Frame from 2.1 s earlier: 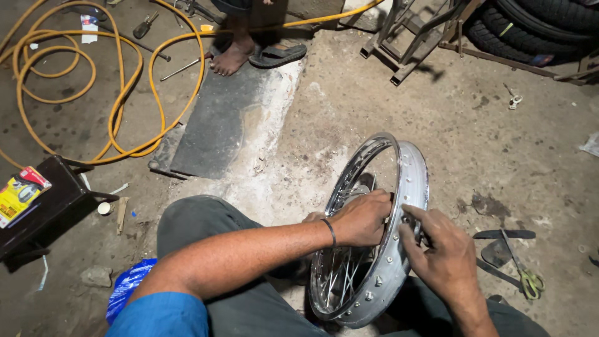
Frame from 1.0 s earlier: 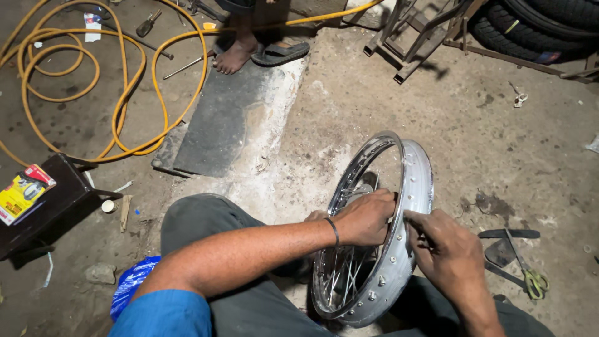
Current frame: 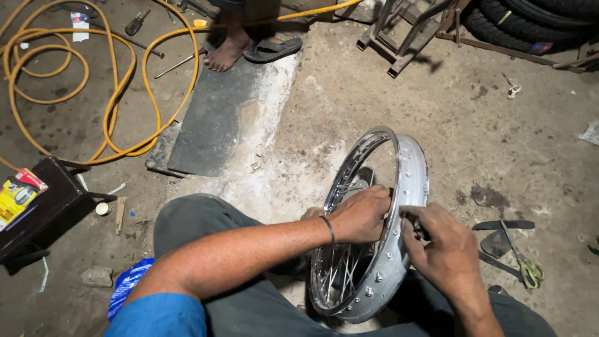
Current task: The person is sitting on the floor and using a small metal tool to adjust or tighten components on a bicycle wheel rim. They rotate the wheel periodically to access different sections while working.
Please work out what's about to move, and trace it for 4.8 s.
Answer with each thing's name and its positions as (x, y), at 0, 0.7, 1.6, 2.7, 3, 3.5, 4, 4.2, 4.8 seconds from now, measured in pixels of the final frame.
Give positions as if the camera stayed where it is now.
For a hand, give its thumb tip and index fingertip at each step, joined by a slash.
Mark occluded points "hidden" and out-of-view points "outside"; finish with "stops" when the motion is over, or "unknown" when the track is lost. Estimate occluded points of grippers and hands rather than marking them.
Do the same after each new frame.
small metal tool: (419, 233) (419, 234) (421, 231) (426, 233) (425, 232) (424, 233) (423, 234) (426, 232) (463, 216)
right hand: (401, 225)/(406, 211) (401, 226)/(404, 210) (404, 223)/(408, 209) (402, 224)/(412, 205) (404, 223)/(409, 209) (403, 224)/(407, 210) (404, 224)/(408, 211) (407, 225)/(408, 211) (442, 211)/(448, 202)

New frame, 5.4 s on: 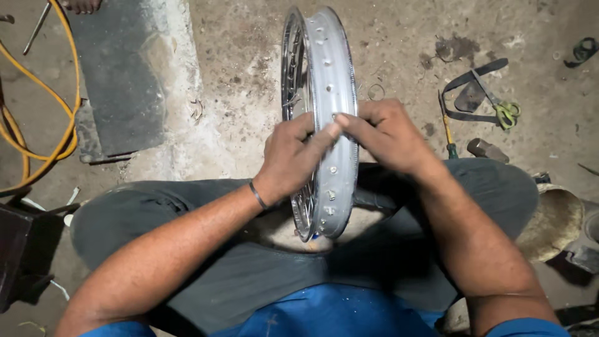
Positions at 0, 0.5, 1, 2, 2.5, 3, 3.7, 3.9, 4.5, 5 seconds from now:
silver spoked wheel rim: (320, 124) (324, 92) (320, 107) (318, 128) (319, 124) (314, 127) (306, 133) (311, 136) (308, 124) (314, 122)
small metal tool: hidden hidden hidden hidden hidden hidden (379, 95) (385, 95) (394, 84) (376, 100)
left hand: (329, 118)/(332, 128) (325, 91)/(324, 107) (305, 124)/(322, 108) (331, 108)/(342, 96) (326, 113)/(339, 103) (321, 117)/(332, 104) (312, 111)/(324, 99) (317, 119)/(328, 105) (319, 89)/(327, 76) (334, 99)/(339, 79)
right hand: (345, 113)/(347, 127) (332, 105)/(332, 105) (320, 146)/(317, 141) (360, 156)/(370, 145) (418, 110)/(408, 92) (388, 98)/(382, 80) (372, 101)/(370, 96) (376, 100)/(372, 94) (391, 60)/(381, 78) (377, 66)/(371, 87)

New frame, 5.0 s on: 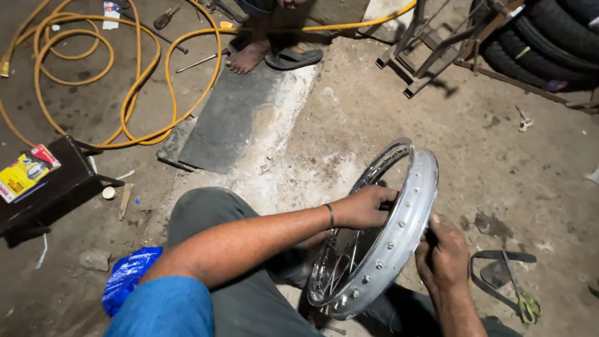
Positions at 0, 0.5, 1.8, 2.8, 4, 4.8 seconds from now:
small metal tool: (431, 238) hidden hidden hidden (466, 243) hidden
left hand: (397, 220)/(406, 208) (397, 213)/(407, 202) (382, 230)/(391, 215) (402, 197)/(400, 194) (399, 218)/(409, 215) (397, 223)/(409, 216)
right hand: (440, 214)/(430, 226) (438, 229)/(430, 230) (404, 209)/(391, 203) (494, 234)/(466, 215) (447, 219)/(444, 212) (421, 239)/(420, 222)

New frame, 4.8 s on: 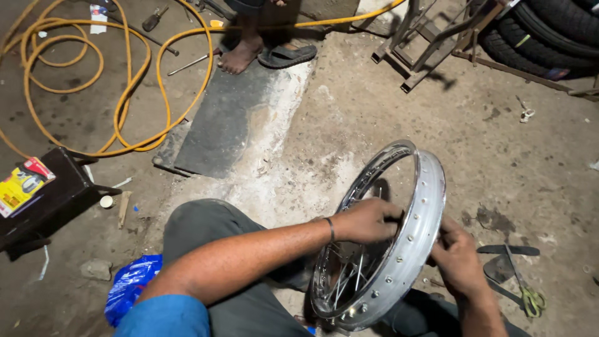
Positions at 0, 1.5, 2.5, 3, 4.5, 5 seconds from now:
left hand: (395, 225)/(407, 217) (393, 249)/(400, 245) (386, 211)/(390, 201) (402, 231)/(410, 224) (402, 221)/(413, 184) (399, 248)/(406, 245)
right hand: (421, 239)/(419, 222) (410, 213)/(404, 208) (447, 232)/(446, 215) (430, 240)/(421, 219) (425, 207)/(413, 193) (423, 214)/(411, 207)

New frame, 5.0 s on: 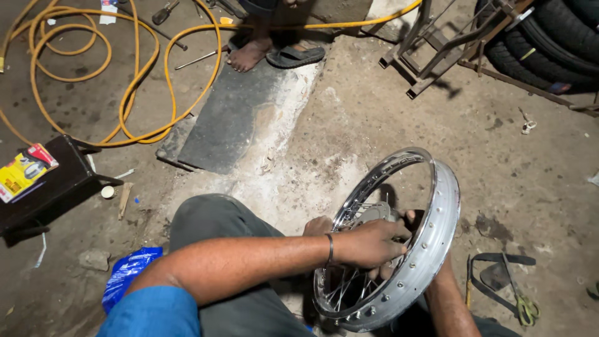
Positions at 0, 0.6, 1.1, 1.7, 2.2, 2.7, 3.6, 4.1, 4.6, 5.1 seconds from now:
small metal tool: hidden (444, 252) (481, 257) (463, 249) (450, 249) (437, 247) (438, 248) (437, 250) (448, 247) (441, 246)
left hand: (401, 248)/(407, 247) (422, 245)/(436, 241) (407, 231)/(420, 225) (399, 223)/(414, 221) (403, 222)/(415, 216) (406, 220)/(417, 217) (407, 226)/(418, 220) (405, 225)/(415, 222) (400, 221)/(414, 218) (406, 221)/(406, 212)
right hand: (424, 217)/(413, 210) (475, 253)/(449, 228) (522, 240)/(481, 247) (481, 232)/(451, 238) (465, 229)/(435, 237) (451, 229)/(425, 238) (449, 231)/(429, 248) (448, 231)/(428, 246) (461, 229)/(438, 238) (453, 228)/(432, 242)

